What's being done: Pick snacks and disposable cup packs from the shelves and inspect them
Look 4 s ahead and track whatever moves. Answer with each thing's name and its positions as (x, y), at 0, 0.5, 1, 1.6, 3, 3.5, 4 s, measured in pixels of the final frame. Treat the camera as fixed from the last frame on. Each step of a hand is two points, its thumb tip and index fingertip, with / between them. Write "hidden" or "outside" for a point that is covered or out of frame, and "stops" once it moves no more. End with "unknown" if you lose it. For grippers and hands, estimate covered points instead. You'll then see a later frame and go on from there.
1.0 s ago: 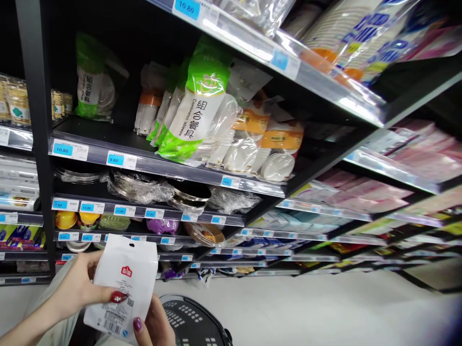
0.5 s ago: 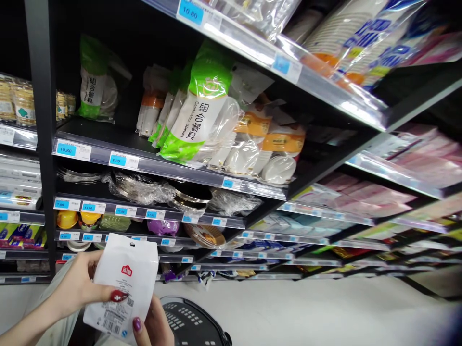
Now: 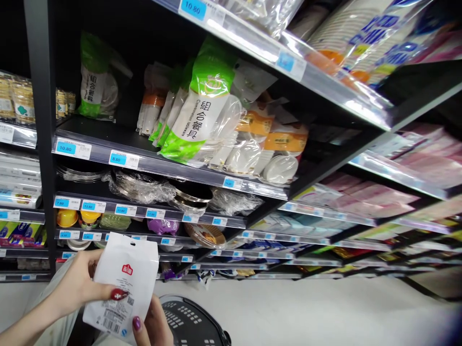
white plastic packet with red logo: (123, 287) (118, 285) (119, 285) (121, 296) outside outside outside
left hand: (122, 291)/(122, 272) (121, 258)/(122, 263) (122, 261)/(123, 265) (116, 294)/(124, 266) (86, 314)/(105, 303) unknown
right hand: (138, 316)/(133, 286) (135, 301)/(127, 291) (134, 304)/(129, 294) unknown

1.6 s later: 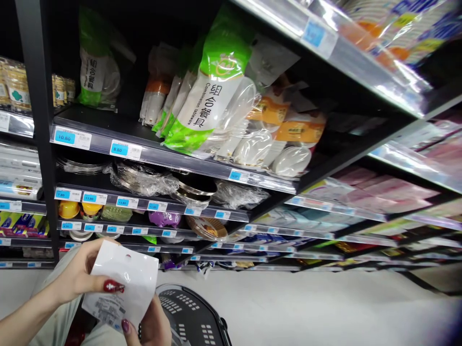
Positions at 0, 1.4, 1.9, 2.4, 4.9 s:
white plastic packet with red logo: (121, 287) (95, 332) outside (121, 339) (115, 308)
left hand: (116, 286)/(124, 258) (87, 302)/(106, 292) unknown

